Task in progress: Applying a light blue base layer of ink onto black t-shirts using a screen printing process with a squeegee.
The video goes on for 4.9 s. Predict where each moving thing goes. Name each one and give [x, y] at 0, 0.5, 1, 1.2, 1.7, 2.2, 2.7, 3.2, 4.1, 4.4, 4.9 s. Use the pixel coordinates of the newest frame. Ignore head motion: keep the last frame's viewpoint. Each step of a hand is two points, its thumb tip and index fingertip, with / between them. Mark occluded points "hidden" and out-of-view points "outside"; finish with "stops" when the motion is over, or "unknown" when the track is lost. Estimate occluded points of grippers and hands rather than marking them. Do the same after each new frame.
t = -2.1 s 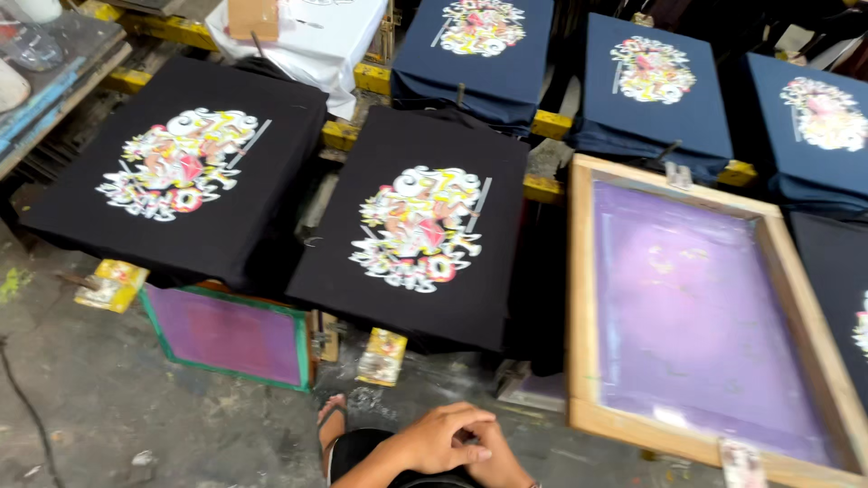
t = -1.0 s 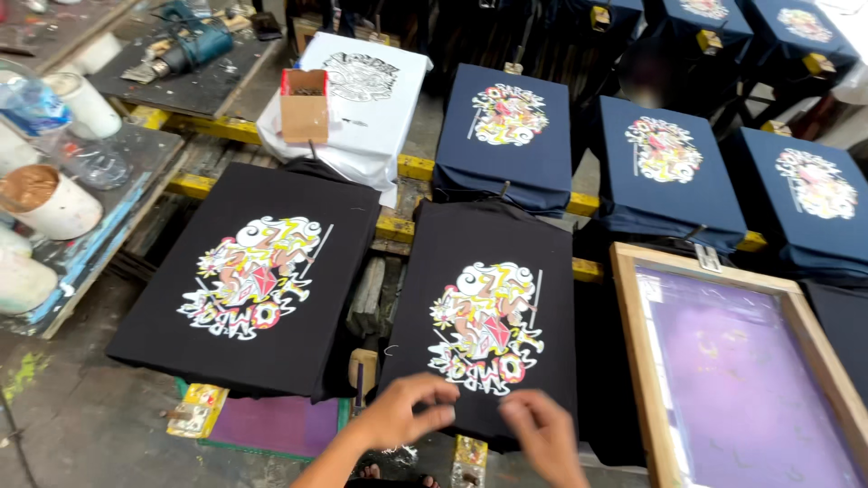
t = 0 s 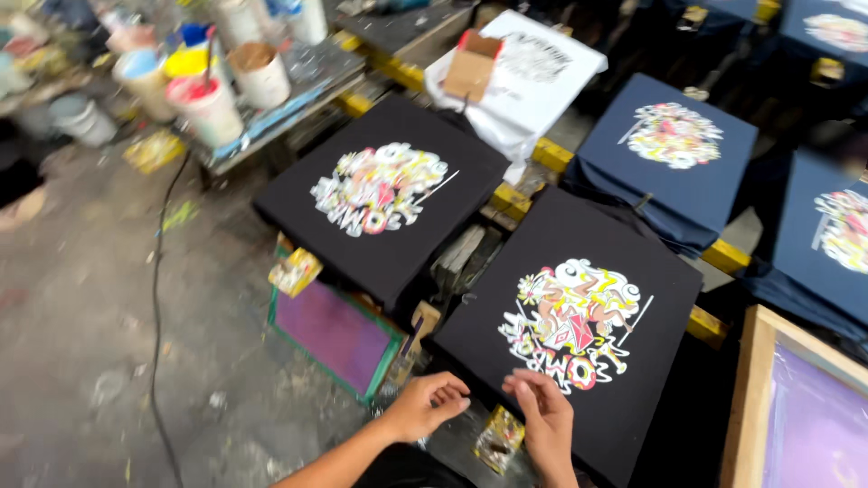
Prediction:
cup of light blue ink: [144, 83] [144, 83] [144, 83] [144, 83] [144, 83] [143, 79] [102, 76] outside [12, 393] [151, 380] [270, 462]
long green-handled ink spatula: hidden hidden hidden hidden hidden [182, 38] [162, 40] outside outside outside outside
left hand: [466, 401]/[469, 395] [416, 476]/[416, 463] [240, 451]/[246, 434] [157, 423]/[166, 409] [87, 184]/[105, 182] [156, 112]/[139, 77] [112, 112]/[111, 76] outside/[38, 135] [3, 401]/[87, 385] [134, 388]/[199, 378] [250, 459]/[325, 457]
right hand: [524, 386]/[516, 377] outside unknown

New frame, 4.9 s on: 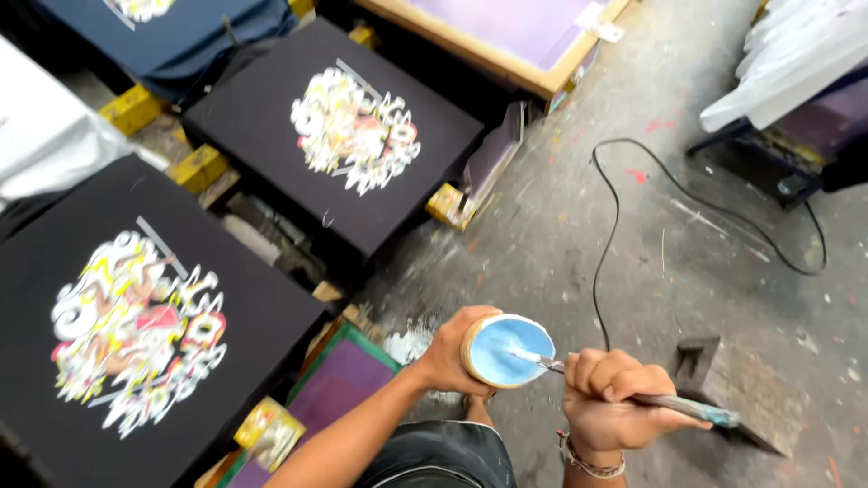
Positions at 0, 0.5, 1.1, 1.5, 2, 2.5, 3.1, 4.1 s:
cup of light blue ink: [506, 351] [565, 161] [521, 34] [516, 27] [519, 35] [422, 232] [187, 380] outside
long green-handled ink spatula: [627, 390] [679, 63] outside outside outside [322, 144] [22, 310] outside
wooden printing screen with purple mesh: [502, 30] [502, 30] [502, 23] [507, 5] [492, 18] [381, 155] [233, 243] [136, 302]
left hand: [498, 384]/[495, 310] [582, 194]/[555, 138] [551, 43]/[519, 28] [552, 29]/[507, 18] [550, 29]/[501, 26] [463, 209]/[394, 228] [242, 355]/[161, 379] [76, 476]/outside
right hand: [684, 399]/[600, 383] [751, 67]/[697, 62] outside outside outside [491, 79]/[459, 61] [358, 151]/[325, 124] [291, 271]/[279, 221]

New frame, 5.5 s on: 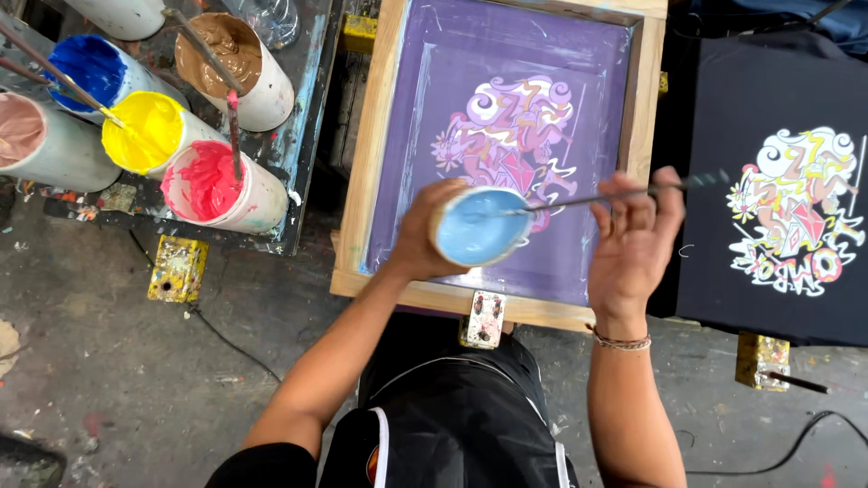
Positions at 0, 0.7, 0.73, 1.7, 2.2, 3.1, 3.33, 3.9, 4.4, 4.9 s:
cup of light blue ink: [479, 226] [506, 200] [507, 207] [496, 156] [508, 126] [581, 52] [586, 63] [574, 58] [552, 43] [528, 36]
long green-handled ink spatula: [604, 198] [624, 240] [620, 240] [594, 173] [580, 146] [656, 101] [665, 105] [662, 96] [655, 81] [613, 82]
left hand: [476, 271]/[455, 191] [503, 244]/[488, 173] [502, 246]/[489, 176] [465, 189]/[483, 123] [470, 151]/[509, 89] [531, 74]/[591, 18] [534, 76]/[595, 29] [532, 48]/[592, 25] [510, 42]/[569, 6] [487, 29]/outside
right hand: [639, 231]/[659, 181] [689, 259]/[637, 243] [694, 256]/[639, 241] [595, 174]/[584, 170] [586, 155]/[576, 145] [648, 109]/[645, 97] [659, 111]/[656, 100] [657, 103]/[655, 90] [645, 89]/[641, 72] [607, 83]/[605, 70]

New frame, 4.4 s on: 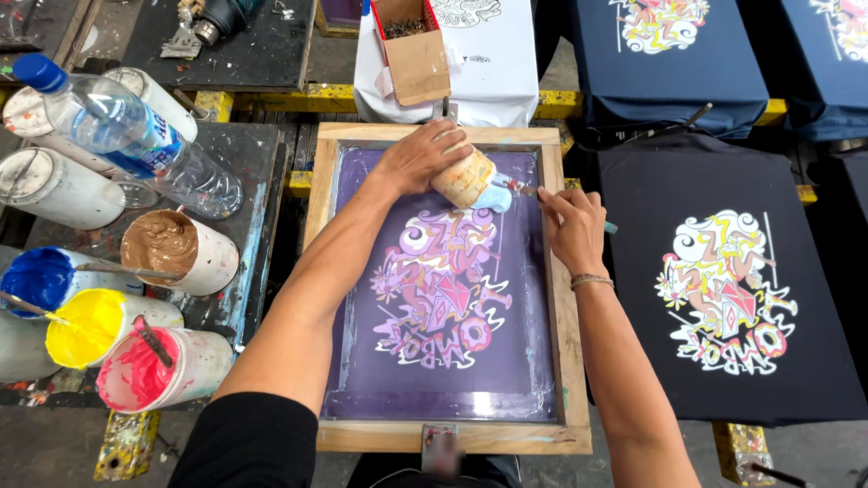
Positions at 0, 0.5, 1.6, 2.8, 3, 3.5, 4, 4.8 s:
cup of light blue ink: [464, 176] [441, 175] [410, 175] [387, 155] [381, 165] [389, 165] [365, 167] [387, 173]
long green-handled ink spatula: [553, 201] [518, 206] [482, 199] [472, 210] [485, 201] [484, 221] [467, 212] [536, 235]
left hand: [430, 178]/[469, 149] [407, 172]/[445, 142] [369, 187]/[402, 143] [351, 163]/[377, 122] [351, 172]/[375, 129] [363, 193]/[377, 138] [340, 185]/[351, 137] [366, 201]/[372, 148]
right hand: [547, 207]/[540, 195] [513, 207]/[508, 197] [489, 198]/[485, 196] [477, 213]/[480, 213] [505, 210]/[501, 202] [491, 226]/[485, 222] [483, 219]/[481, 211] [553, 257]/[553, 245]

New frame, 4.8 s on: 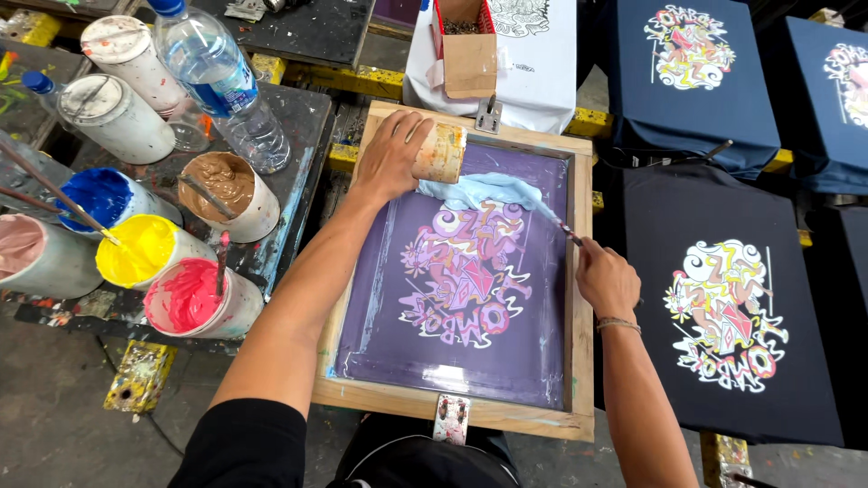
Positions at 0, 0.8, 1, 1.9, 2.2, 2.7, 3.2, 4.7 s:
cup of light blue ink: [438, 152] [427, 157] [430, 160] [487, 258] [400, 345] [78, 430] [74, 297] hidden
long green-handled ink spatula: [567, 232] [509, 233] [550, 238] [600, 279] [494, 340] [136, 334] [92, 211] hidden
left hand: [412, 176]/[430, 125] [403, 186]/[414, 127] [406, 191]/[419, 133] [477, 302]/[464, 231] [404, 395]/[363, 318] [136, 448]/[33, 431] [126, 320]/[32, 313] unknown
right hand: [581, 254]/[580, 243] [513, 243]/[509, 232] [558, 259]/[555, 243] [520, 290]/[521, 284] [558, 375]/[583, 334] [383, 432]/[401, 372] [356, 447]/[374, 389] unknown

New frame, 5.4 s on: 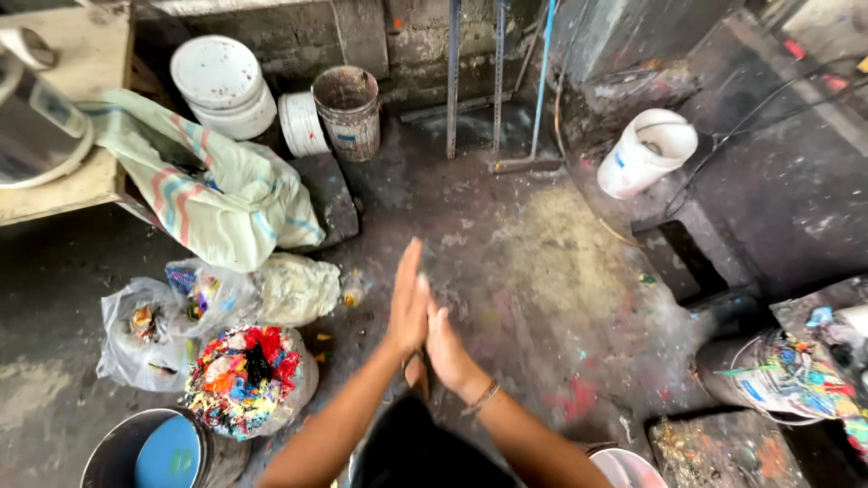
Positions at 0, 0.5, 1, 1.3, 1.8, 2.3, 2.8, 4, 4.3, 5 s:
paint-stained squeegee with red blade: hidden hidden outside outside outside outside outside [611, 159] [309, 179] [209, 277]
left hand: [426, 281]/[423, 248] [493, 23]/[493, 31] outside outside outside outside outside [560, 122]/[548, 130] [489, 198]/[496, 202] [323, 435]/[333, 416]
right hand: [454, 308]/[431, 284] [554, 133]/[546, 135] outside outside outside outside outside [553, 167]/[559, 182] [316, 176]/[299, 191] [218, 267]/[221, 272]

